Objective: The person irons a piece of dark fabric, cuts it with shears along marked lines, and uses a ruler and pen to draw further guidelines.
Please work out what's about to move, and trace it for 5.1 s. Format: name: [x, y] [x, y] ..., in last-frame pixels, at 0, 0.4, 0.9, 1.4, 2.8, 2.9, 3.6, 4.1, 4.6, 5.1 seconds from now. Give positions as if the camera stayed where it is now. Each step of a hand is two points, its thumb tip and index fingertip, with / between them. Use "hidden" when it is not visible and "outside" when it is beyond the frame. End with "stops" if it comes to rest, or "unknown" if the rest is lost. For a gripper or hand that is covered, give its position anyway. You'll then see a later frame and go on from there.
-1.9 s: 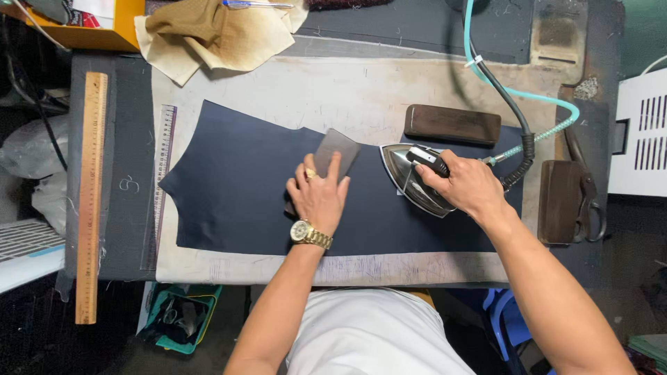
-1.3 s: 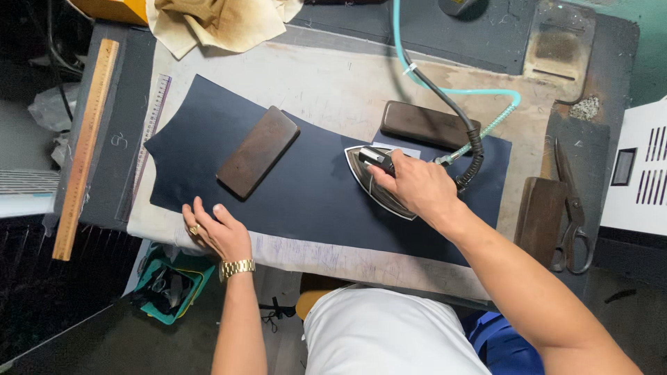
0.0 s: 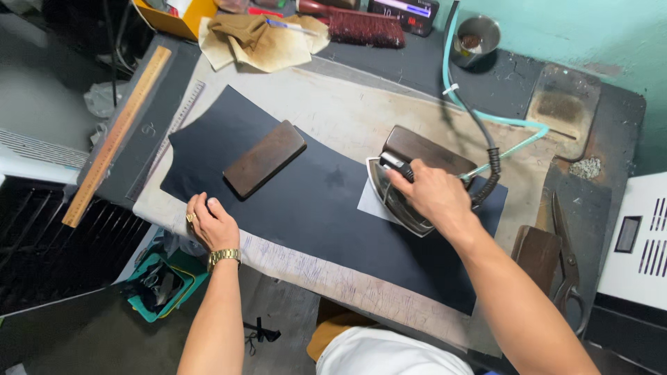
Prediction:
steam iron with black handle: [401, 193] [404, 194] [371, 180] [386, 183] [390, 223] [402, 227] [339, 208] [348, 189] [382, 184] [424, 191]
right hand: [387, 173]/[416, 184] [390, 180]/[413, 184] [350, 167]/[375, 167] [370, 168]/[396, 170] [378, 238]/[403, 225] [390, 237]/[416, 229] [318, 212]/[335, 199] [325, 176]/[350, 175] [366, 163]/[391, 167] [416, 172]/[437, 178]

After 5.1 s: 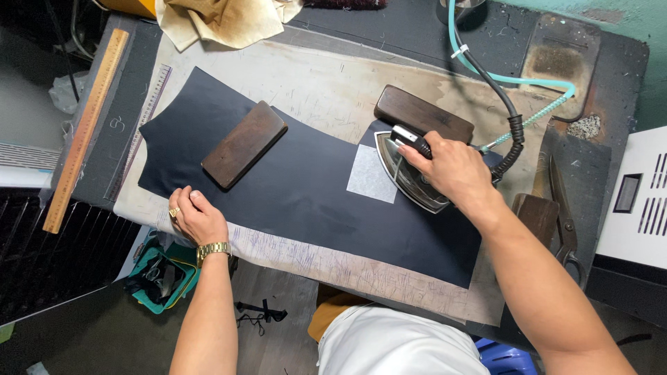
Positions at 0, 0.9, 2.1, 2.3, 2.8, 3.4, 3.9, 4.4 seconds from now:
steam iron with black handle: [415, 169] [347, 150] [388, 210] [383, 193] [372, 130] [433, 155] [570, 107] hidden
flat brown rectangular weight: [244, 144] [244, 144] [244, 144] [244, 144] [244, 144] [285, 162] [379, 164] [343, 204]
left hand: [194, 193]/[190, 187] [195, 194]/[190, 188] [196, 192]/[190, 185] [198, 193]/[191, 185] [218, 191]/[198, 176] [285, 187]/[281, 160] [376, 188]/[373, 165] [343, 227]/[335, 205]
right hand: [406, 149]/[429, 153] [341, 150]/[358, 144] [388, 230]/[400, 210] [365, 219]/[376, 198] [340, 156]/[370, 157] [419, 172]/[439, 174] [562, 95]/[571, 114] unknown

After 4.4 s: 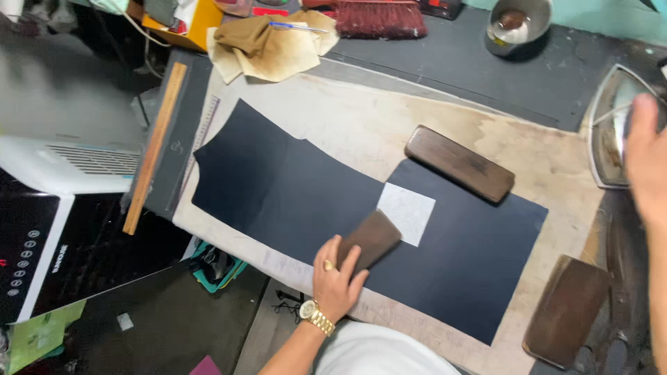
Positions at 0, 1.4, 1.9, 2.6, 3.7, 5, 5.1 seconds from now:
flat brown rectangular weight: [365, 245] [339, 54] stops
dark navy fabric piece with white patch: [344, 214] [344, 214] [344, 214] [344, 214] [333, 248] [353, 199] [353, 199]
left hand: [364, 267]/[357, 246] [264, 193]/[264, 183] [265, 196]/[265, 185] [273, 210]/[276, 205] [153, 175]/[157, 166] [295, 178]/[300, 169] [299, 185]/[304, 175]

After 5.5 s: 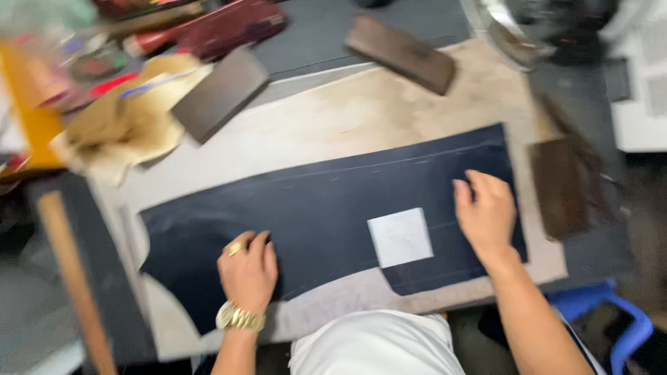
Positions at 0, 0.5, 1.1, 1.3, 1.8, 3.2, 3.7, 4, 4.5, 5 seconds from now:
left hand: [269, 244]/[267, 233] [254, 255]/[250, 245] [209, 254]/[208, 247] [209, 256]/[209, 250] [278, 264]/[283, 251] [204, 263]/[210, 251] [186, 262]/[191, 251] [189, 272]/[191, 259] [200, 284]/[203, 271] [320, 256]/[326, 240]
right hand: [461, 183]/[469, 175] [485, 179]/[493, 168] [504, 176]/[509, 167] [491, 189]/[500, 175] [373, 251]/[374, 240] [447, 213]/[450, 195] [478, 222]/[485, 205] [473, 234]/[480, 220] [470, 243]/[477, 228] [456, 238]/[462, 228]

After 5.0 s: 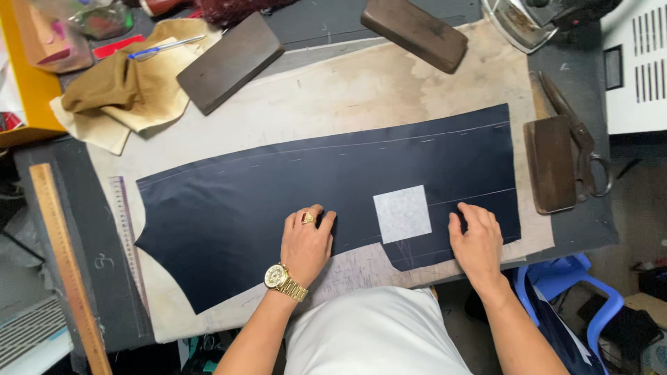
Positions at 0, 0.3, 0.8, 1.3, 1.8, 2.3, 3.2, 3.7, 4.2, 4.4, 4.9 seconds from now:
wide brown rectangular weight: [550, 165] [550, 165] [550, 165] [550, 165] [550, 165] [550, 165] [550, 165] [547, 153] [412, 238] [350, 225] [298, 238]
left hand: [324, 232]/[330, 216] [330, 223]/[334, 212] [329, 220]/[334, 210] [324, 219]/[330, 210] [324, 220]/[331, 211] [324, 220]/[330, 211] [314, 236]/[320, 218] [314, 233]/[317, 215] [402, 256]/[418, 220] [354, 254]/[338, 224] [347, 250]/[346, 242]
right hand: [454, 215]/[459, 205] [481, 202]/[489, 191] [504, 215]/[523, 201] [506, 224]/[516, 206] [505, 219]/[512, 211] [507, 219]/[511, 212] [509, 217]/[517, 209] [531, 183]/[558, 171] [427, 253]/[430, 234] [431, 209]/[439, 193] [584, 187]/[583, 173]

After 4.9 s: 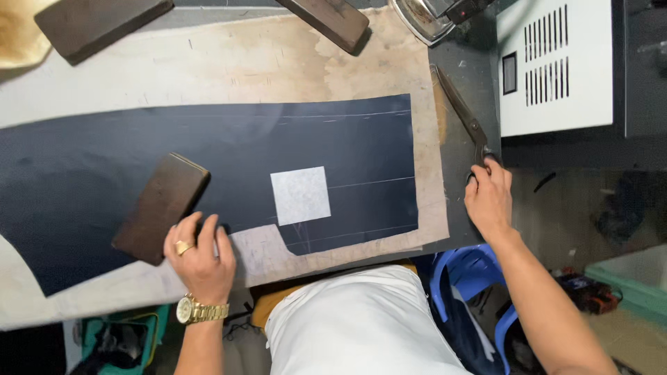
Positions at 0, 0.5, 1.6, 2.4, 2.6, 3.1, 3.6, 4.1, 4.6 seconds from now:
large tailor's shears: [474, 133] [486, 153] [481, 170] [476, 172] [475, 173] [461, 175] [456, 175] stops
left hand: [218, 225]/[217, 217] [396, 229]/[401, 219] [399, 223]/[382, 219] [400, 222]/[382, 218] [399, 223]/[381, 218] [399, 222]/[382, 218] [400, 222]/[382, 217] [381, 232]/[358, 232] [374, 228]/[350, 229]
right hand: [472, 180]/[473, 168] [491, 184]/[506, 195] [512, 189]/[490, 176] [513, 191]/[484, 181] [512, 193]/[489, 185] [496, 195]/[473, 187] [491, 198]/[473, 188] [491, 191]/[473, 182] [489, 189]/[472, 186]

